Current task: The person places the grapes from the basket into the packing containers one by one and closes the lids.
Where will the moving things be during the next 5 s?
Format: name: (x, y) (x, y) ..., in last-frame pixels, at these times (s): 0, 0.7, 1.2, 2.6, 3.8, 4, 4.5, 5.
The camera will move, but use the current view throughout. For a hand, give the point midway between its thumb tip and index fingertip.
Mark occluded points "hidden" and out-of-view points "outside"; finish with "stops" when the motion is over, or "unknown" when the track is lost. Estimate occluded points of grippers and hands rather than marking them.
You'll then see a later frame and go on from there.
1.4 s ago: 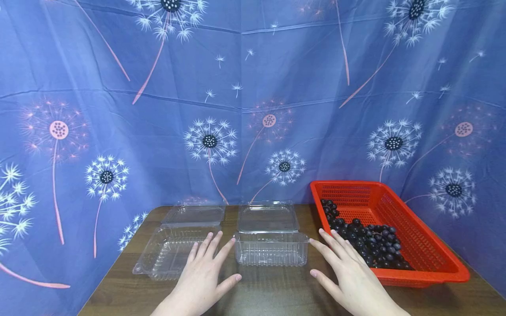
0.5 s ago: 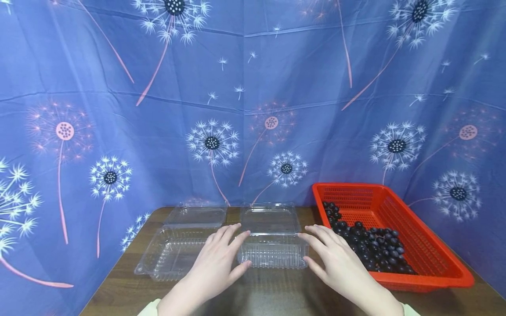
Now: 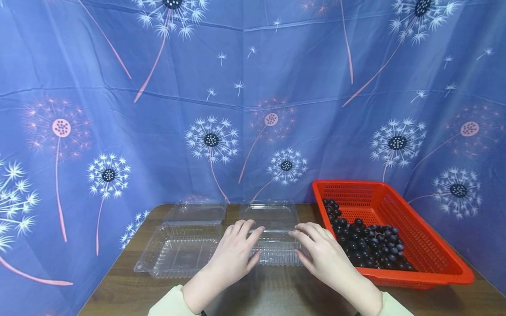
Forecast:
clear plastic clamshell container: (271, 236) (269, 236) (270, 240) (271, 248) (272, 259) (273, 260) (276, 262) (279, 262)
left hand: (267, 242) (269, 257) (266, 267) (270, 294) outside outside (263, 301) (253, 284)
right hand: (298, 245) (294, 254) (296, 264) (300, 294) outside outside outside outside

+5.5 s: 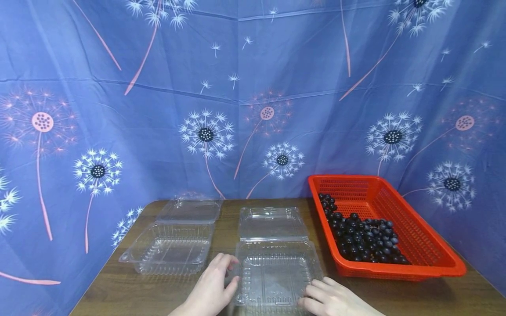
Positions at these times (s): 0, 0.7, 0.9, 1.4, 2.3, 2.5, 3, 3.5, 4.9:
left hand: (242, 275) (242, 272) (243, 272) (243, 270) (243, 265) stops
right hand: outside outside outside outside outside outside outside (307, 315) (320, 269)

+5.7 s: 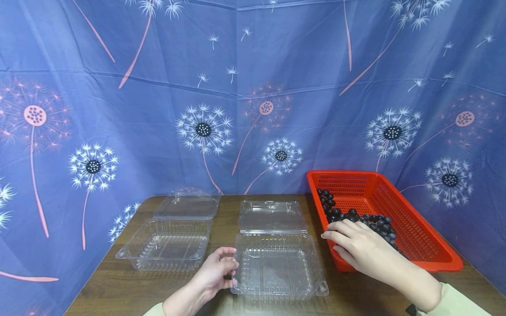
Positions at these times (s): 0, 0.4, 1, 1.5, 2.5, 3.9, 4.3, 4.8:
large bunch of black grapes: (344, 219) (344, 219) (344, 219) (344, 219) (344, 219) (347, 226) stops
right hand: (334, 243) (341, 238) (342, 240) (351, 242) (356, 237) (351, 234) stops

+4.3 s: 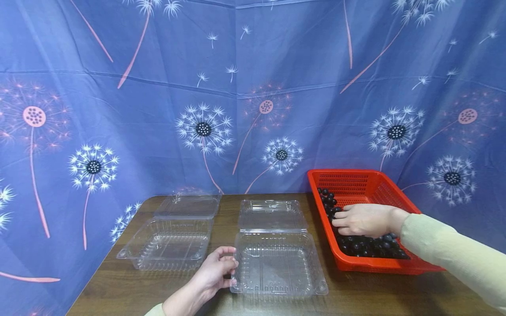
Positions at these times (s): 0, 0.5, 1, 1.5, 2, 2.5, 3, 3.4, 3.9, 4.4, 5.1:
large bunch of black grapes: (349, 227) (350, 230) (352, 229) (353, 229) (355, 229) (357, 226) (360, 224) (361, 222) (365, 220) (361, 216) (357, 208)
right hand: (355, 235) (354, 234) (357, 227) (356, 218) (359, 217) (361, 209) (362, 203) (366, 198) (365, 191) (361, 186) (363, 177)

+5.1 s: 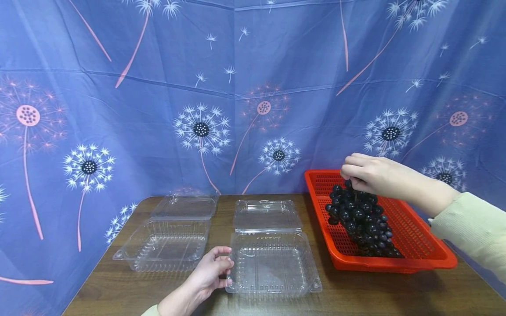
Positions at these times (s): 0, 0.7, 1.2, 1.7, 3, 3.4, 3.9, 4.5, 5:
large bunch of black grapes: (355, 208) (352, 201) (341, 199) (321, 198) (278, 238) (266, 249) (269, 260) (275, 266) (279, 266)
right hand: (360, 177) (355, 168) (345, 164) (326, 162) (268, 205) (260, 222) (264, 239) (278, 245) (284, 248)

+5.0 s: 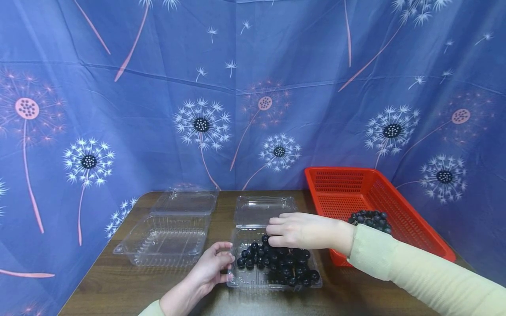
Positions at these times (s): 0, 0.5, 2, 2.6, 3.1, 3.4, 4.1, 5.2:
large bunch of black grapes: (280, 260) (280, 259) (277, 256) (276, 253) stops
right hand: (284, 242) (288, 250) (281, 264) (281, 266) (274, 261) (270, 261) (273, 261) (274, 254)

